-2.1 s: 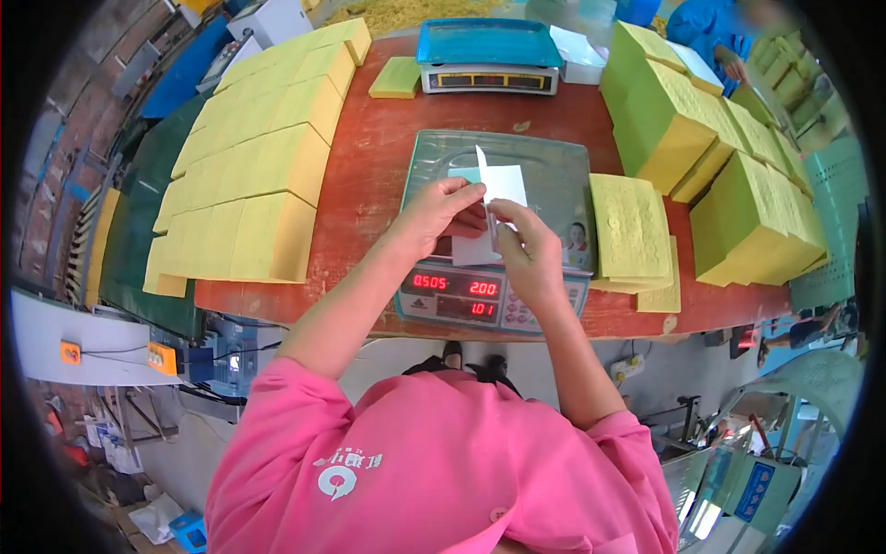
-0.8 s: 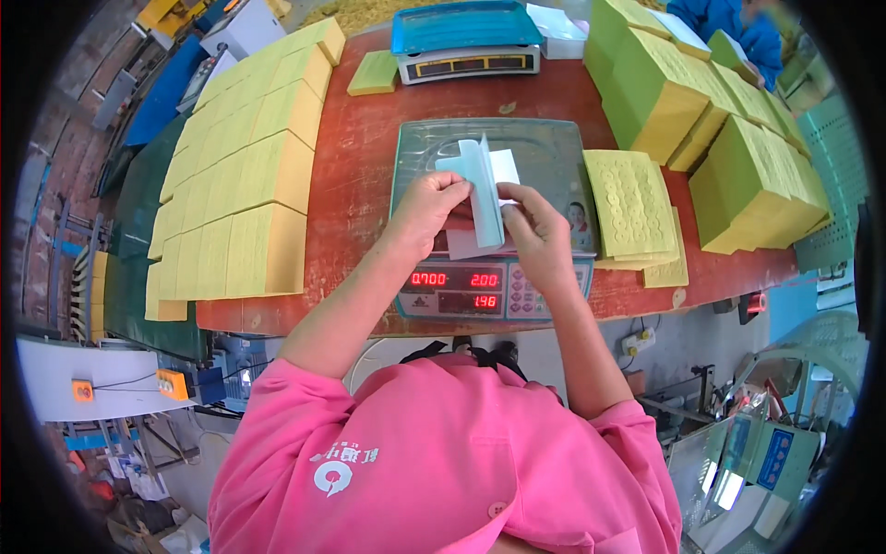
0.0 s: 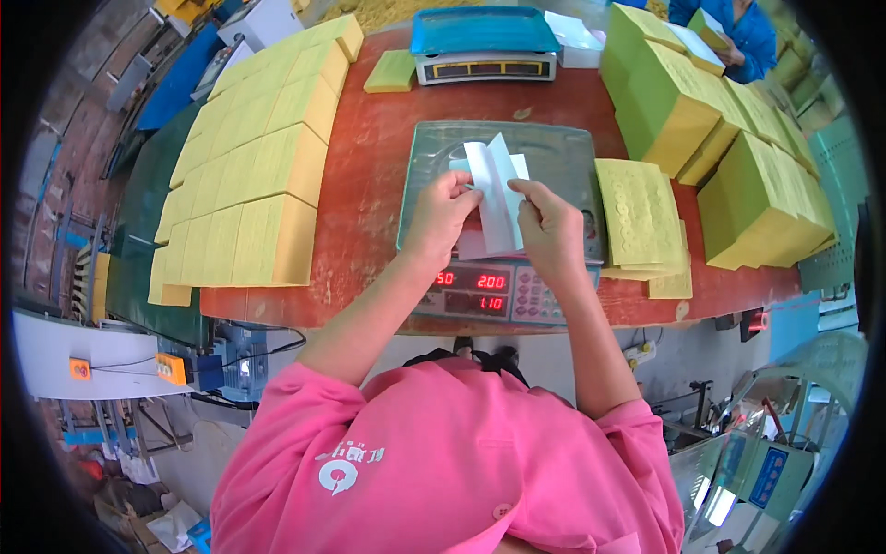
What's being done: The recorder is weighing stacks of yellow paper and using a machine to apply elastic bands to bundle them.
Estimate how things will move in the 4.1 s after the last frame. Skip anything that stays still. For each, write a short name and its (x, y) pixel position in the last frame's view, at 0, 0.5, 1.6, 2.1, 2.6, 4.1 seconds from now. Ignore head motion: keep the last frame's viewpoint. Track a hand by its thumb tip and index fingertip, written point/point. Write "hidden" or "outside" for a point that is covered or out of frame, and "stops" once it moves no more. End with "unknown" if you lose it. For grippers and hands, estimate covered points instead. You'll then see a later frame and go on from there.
stack of yellow paper: (743, 205) (743, 205) (743, 205) (743, 205) (743, 205) (742, 306)
white paper sheet: (483, 197) (441, 188) (750, 162) (750, 164) (746, 165) (766, 273)
white paper sheet: (507, 187) (521, 190) (679, 317) (679, 320) (680, 329) (711, 365)
left hand: (480, 193)/(482, 182) (413, 191)/(430, 165) (736, 144)/(731, 145) (737, 148)/(734, 148) (734, 152)/(728, 150) (776, 261)/(776, 249)
right hand: (524, 206)/(522, 177) (551, 212)/(562, 217) (697, 322)/(697, 321) (695, 323)/(695, 321) (697, 330)/(695, 327) (715, 366)/(713, 356)

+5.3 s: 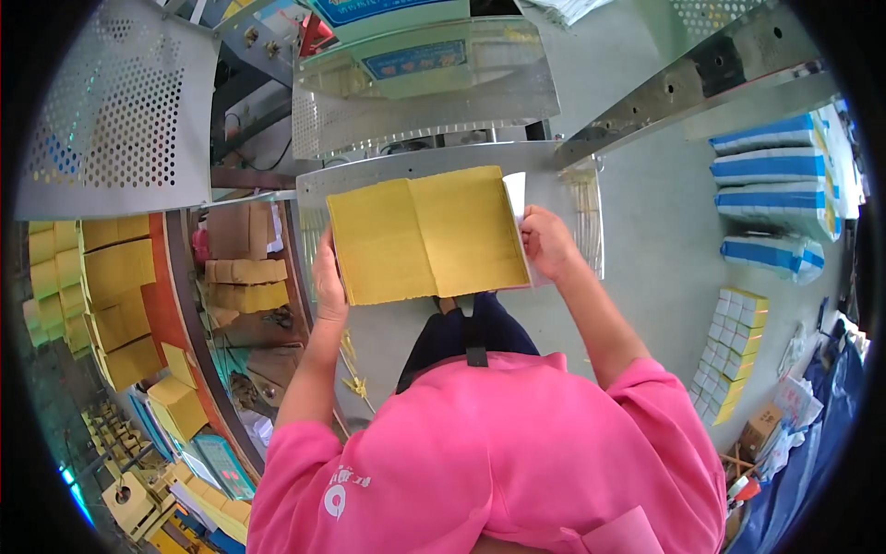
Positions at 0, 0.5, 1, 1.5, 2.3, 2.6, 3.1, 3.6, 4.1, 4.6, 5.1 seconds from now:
stack of yellow paper: (426, 235) (427, 235) (431, 235) (431, 235) (494, 165) (478, 166) (496, 164) (487, 170) (477, 191) (482, 216) (478, 215)
white paper sheet: hidden hidden hidden hidden hidden hidden hidden hidden (366, 201) (386, 221) (377, 197)
left hand: (327, 247)/(336, 222) (335, 245)/(338, 222) (342, 244)/(343, 218) (355, 240)/(366, 242) (424, 198)/(419, 186) (417, 196)/(411, 172) (427, 195)/(410, 161) (412, 194)/(407, 175) (386, 192)/(401, 188) (383, 206)/(401, 214) (378, 209)/(392, 215)
right hand: (523, 224)/(514, 220) (521, 220)/(514, 200) (526, 216)/(513, 203) (517, 218)/(505, 212) (589, 188)/(588, 169) (521, 179)/(526, 114) (436, 191)/(432, 122) (585, 213)/(599, 178) (555, 193)/(567, 194) (578, 192)/(563, 194) (569, 193)/(556, 194)

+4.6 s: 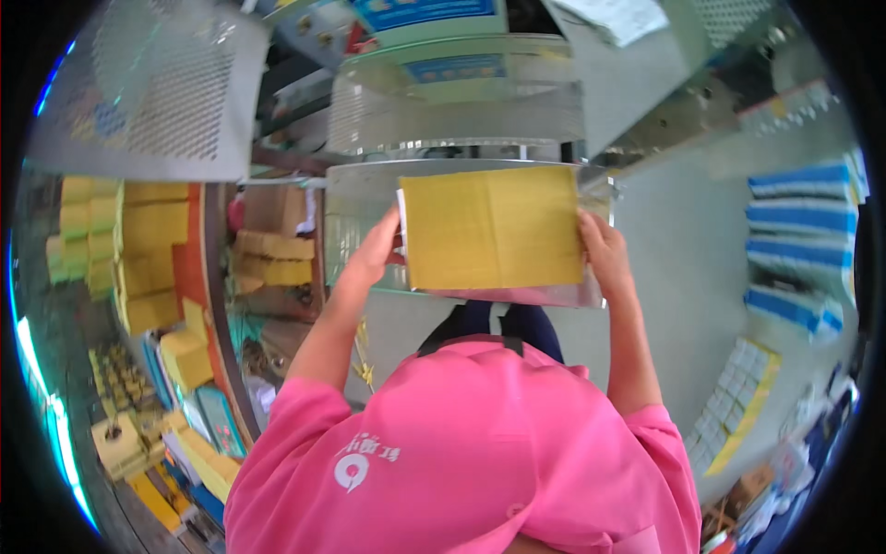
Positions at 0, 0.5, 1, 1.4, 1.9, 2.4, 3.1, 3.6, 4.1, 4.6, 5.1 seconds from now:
stack of yellow paper: (491, 229) (488, 228) (492, 230) (486, 230) (487, 202) (491, 149) (496, 151) (501, 146) (492, 149) (467, 196) (472, 195)
white paper sheet: (401, 222) (395, 198) hidden hidden hidden hidden hidden hidden hidden hidden hidden
left hand: (399, 208)/(417, 216) (393, 209)/(408, 217) (394, 202)/(412, 214) (394, 209)/(409, 204) (404, 186)/(434, 174) (425, 138)/(432, 116) (437, 145)/(441, 133) (443, 138)/(455, 132) (434, 140)/(447, 135) (386, 206)/(390, 203) (387, 186)/(400, 193)
right hand: (585, 216)/(573, 216) (576, 216)/(567, 216) (584, 219)/(572, 218) (581, 221)/(568, 211) (570, 199)/(564, 173) (570, 148)/(562, 130) (570, 149)/(561, 132) (568, 143)/(565, 138) (564, 148)/(561, 137) (553, 183)/(547, 186) (556, 176)/(550, 175)

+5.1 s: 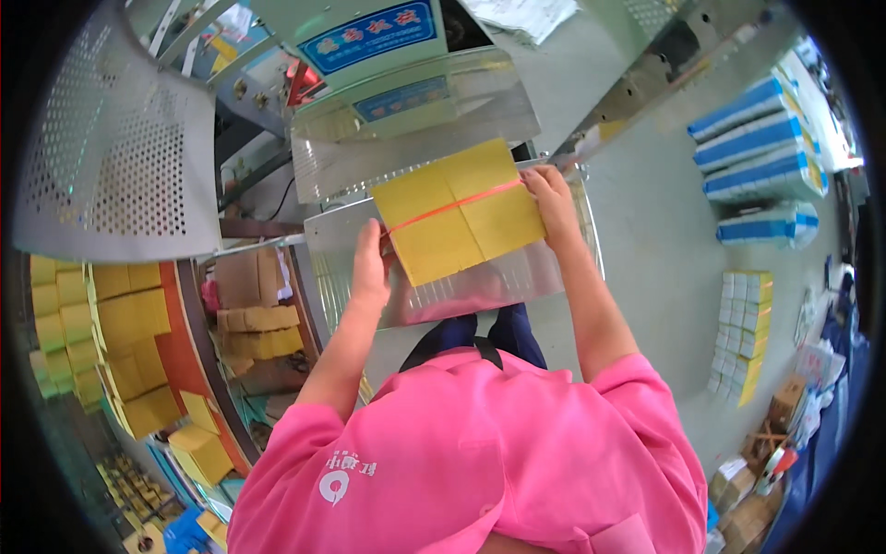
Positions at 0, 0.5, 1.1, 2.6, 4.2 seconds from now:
stack of yellow paper: (458, 211) (471, 226) (559, 316) (766, 320) hidden
left hand: (375, 221)/(388, 227) (390, 244)/(401, 225) (503, 311)/(510, 295) (771, 292)/(768, 299) (669, 355)/(653, 360)
right hand: (530, 173)/(523, 175) (562, 220)/(552, 200) (626, 326)/(616, 311) (773, 328)/(767, 327) (742, 328)/(743, 326)

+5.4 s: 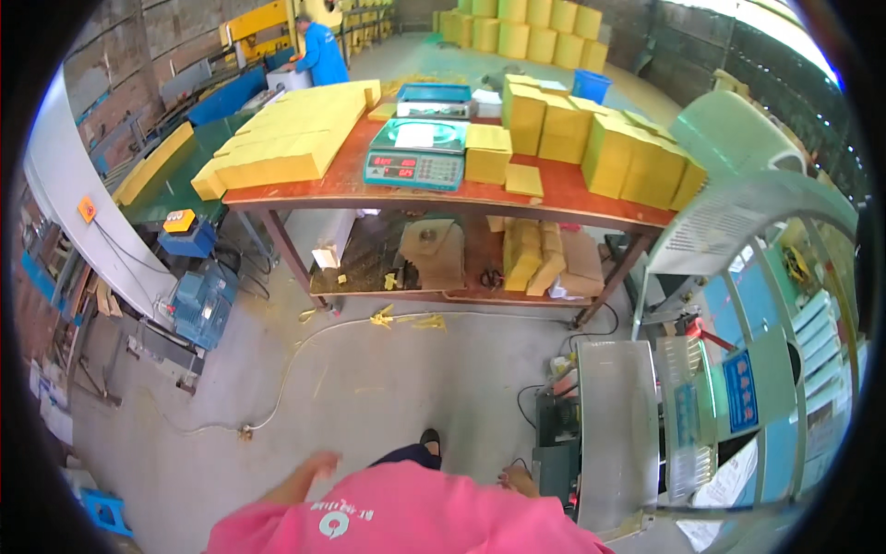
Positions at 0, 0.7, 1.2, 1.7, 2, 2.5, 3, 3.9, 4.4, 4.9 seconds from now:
white paper sheet: (414, 136) (414, 136) (401, 139) (399, 135) (393, 131) (400, 138) (390, 134) (367, 108) (402, 116) (542, 113)
white paper sheet: hidden hidden hidden (410, 139) (406, 139) (404, 138) (403, 138) (408, 117) (456, 117) (534, 135)
left hand: (345, 465)/(343, 463) (415, 141)/(395, 127) (413, 147)/(395, 140) (403, 143)/(399, 145) (401, 135)/(399, 141) (397, 137)/(397, 142) (385, 135)/(384, 139) (350, 113)/(351, 115) (383, 116)/(386, 115) (519, 117)/(523, 115)
right hand: (501, 463)/(501, 463) (493, 290)/(489, 294) (440, 207)/(432, 211) (417, 134)/(412, 135) (409, 134)/(404, 133) (411, 135)/(407, 134) (406, 137)/(411, 138) (421, 113)/(422, 113) (458, 121)/(450, 124) (554, 138)/(549, 143)

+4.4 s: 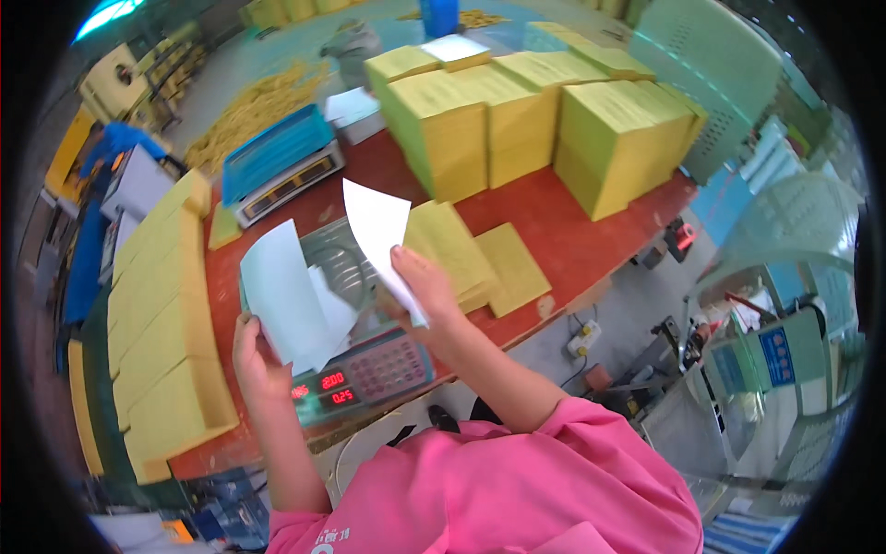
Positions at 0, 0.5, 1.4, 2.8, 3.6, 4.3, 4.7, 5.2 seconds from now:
stack of yellow paper: (601, 150) (601, 150) (601, 150) (595, 160) (627, 229) (683, 444) (675, 452) (677, 455)
white paper sheet: (285, 295) (545, 169) (591, 111) (591, 125) (614, 192) (680, 425) hidden hidden
white paper sheet: (382, 242) (556, 231) (600, 256) (608, 214) (606, 287) (705, 485) (708, 490) (701, 475)
left hand: (256, 318)/(259, 311) (516, 203)/(519, 192) (579, 109)/(572, 103) (600, 106)/(585, 99) (624, 178)/(610, 160) (690, 415)/(693, 407) (666, 414)/(668, 412) (687, 418)/(683, 423)
right hand: (392, 251)/(379, 263) (586, 218)/(581, 231) (616, 248)/(616, 256) (626, 211)/(624, 208) (621, 289)/(613, 282) (716, 487)/(716, 477) (710, 487)/(708, 479) (700, 480)/(706, 469)

